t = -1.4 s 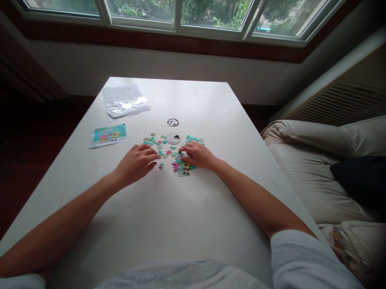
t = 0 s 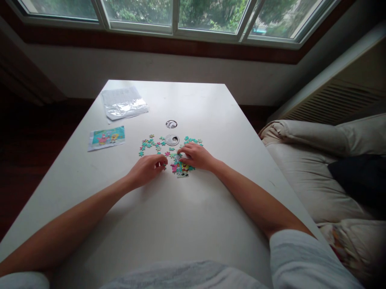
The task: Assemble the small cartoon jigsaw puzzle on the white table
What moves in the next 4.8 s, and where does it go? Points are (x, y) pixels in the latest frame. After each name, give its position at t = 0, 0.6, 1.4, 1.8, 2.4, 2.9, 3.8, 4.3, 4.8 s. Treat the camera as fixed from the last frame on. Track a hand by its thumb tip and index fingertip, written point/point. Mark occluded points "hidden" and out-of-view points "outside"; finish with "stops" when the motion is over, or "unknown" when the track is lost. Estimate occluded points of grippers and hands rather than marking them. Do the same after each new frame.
teal patterned puzzle piece: (164, 165) (172, 157) (174, 157) stops
left hand: (163, 167)/(166, 166) (172, 158)/(173, 156) (173, 159)/(173, 159) (173, 163)/(176, 165) (172, 163)/(177, 163) (157, 145)/(159, 143) (158, 146)/(157, 147) (158, 146)/(158, 147) (163, 149)/(165, 151)

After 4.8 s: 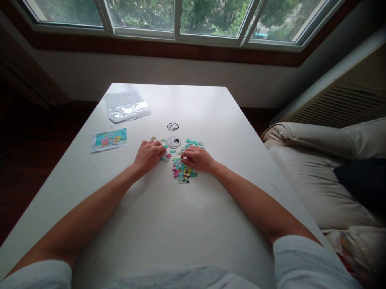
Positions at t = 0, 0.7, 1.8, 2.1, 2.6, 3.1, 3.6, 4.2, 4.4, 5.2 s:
pink and teal puzzle piece: hidden (163, 154) (171, 166) (174, 167) (173, 167) (175, 169) (176, 168) hidden hidden (175, 168)
left hand: (164, 151)/(166, 153) (163, 153)/(163, 152) (171, 165)/(170, 166) (173, 165)/(171, 167) (173, 165)/(170, 167) (174, 172)/(173, 171) (175, 170)/(174, 171) (171, 183)/(178, 174) (171, 183)/(178, 174) (169, 159)/(170, 155)

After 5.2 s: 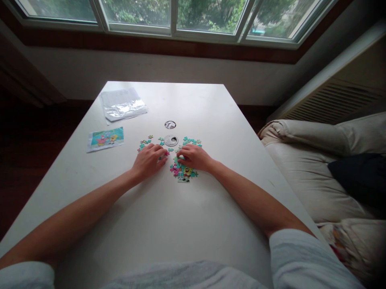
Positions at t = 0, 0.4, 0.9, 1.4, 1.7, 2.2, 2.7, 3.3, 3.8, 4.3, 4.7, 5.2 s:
pink puzzle piece: (167, 153) (167, 153) (168, 154) (169, 153) (170, 158) (170, 163) (169, 166) (172, 172) (172, 173) (171, 173) (174, 174) (171, 175)
left hand: (166, 157)/(167, 154) (169, 154)/(168, 151) (166, 157)/(167, 156) (164, 156)/(170, 155) (168, 158)/(170, 159) (170, 162)/(171, 161) (171, 166)/(167, 165) (170, 171)/(171, 172) (172, 172)/(171, 173) (169, 172)/(171, 173) (170, 179)/(173, 181) (169, 180)/(171, 181)
right hand: (179, 161)/(178, 159) (178, 161)/(178, 158) (177, 161)/(177, 158) (178, 161)/(177, 158) (178, 160)/(177, 158) (178, 161)/(178, 158) (178, 160)/(177, 158) (178, 161)/(177, 158) (178, 160)/(178, 158) (177, 161)/(177, 158) (178, 160)/(177, 158) (190, 143)/(189, 146)

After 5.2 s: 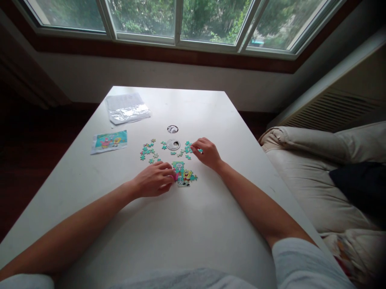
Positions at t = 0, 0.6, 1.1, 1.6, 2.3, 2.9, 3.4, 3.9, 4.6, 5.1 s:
bunch of loose multicolored puzzle pieces: (150, 153) (152, 154) (157, 156) hidden hidden (158, 154) stops
bunch of loose turquoise puzzle pieces: (189, 149) (186, 150) (185, 151) (184, 153) (182, 155) (186, 156) stops
left hand: (171, 183)/(174, 184) (157, 153)/(153, 139) (164, 162)/(165, 144) (168, 156)/(169, 142) (169, 157)/(170, 142) (157, 147)/(161, 146) (155, 147)/(163, 142) (156, 147)/(163, 146) (159, 162)/(160, 162) (159, 168)/(160, 165)
right hand: (192, 148)/(192, 150) (180, 159)/(179, 144) (181, 153)/(180, 143) (179, 156)/(178, 142) (179, 161)/(176, 147) (181, 162)/(175, 154) (183, 155)/(181, 143) (182, 159)/(177, 146) stops

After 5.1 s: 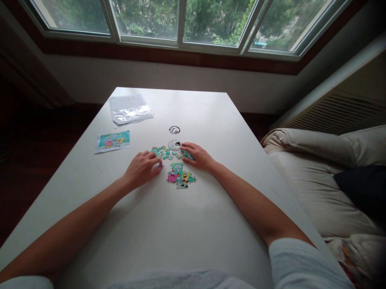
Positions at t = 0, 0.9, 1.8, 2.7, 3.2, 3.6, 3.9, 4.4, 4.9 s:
teal puzzle piece with pink marking: (161, 165) (163, 169) (168, 172) (167, 173) (169, 174) (171, 176) (171, 176) (168, 176) (168, 176)
left hand: (161, 167)/(162, 164) (162, 170)/(162, 169) (165, 171)/(170, 171) (165, 172)/(167, 172) (167, 173)/(169, 174) (170, 180)/(172, 180) (170, 180)/(172, 181) (166, 167)/(168, 168) (150, 154)/(154, 154)

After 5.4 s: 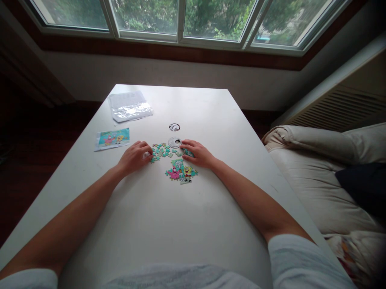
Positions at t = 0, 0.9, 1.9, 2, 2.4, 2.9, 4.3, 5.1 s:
small teal puzzle piece: (151, 157) (151, 155) (148, 157) (148, 157) (141, 164) (145, 163) stops
left hand: (151, 156)/(152, 156) (151, 158)/(154, 157) (148, 160)/(147, 159) (148, 158)/(149, 158) (136, 165)/(139, 161) (145, 159)/(140, 163) (144, 162)/(145, 161) (142, 166)/(140, 165)
right hand: (183, 157)/(179, 147) (182, 160)/(177, 151) (174, 172)/(173, 159) stops

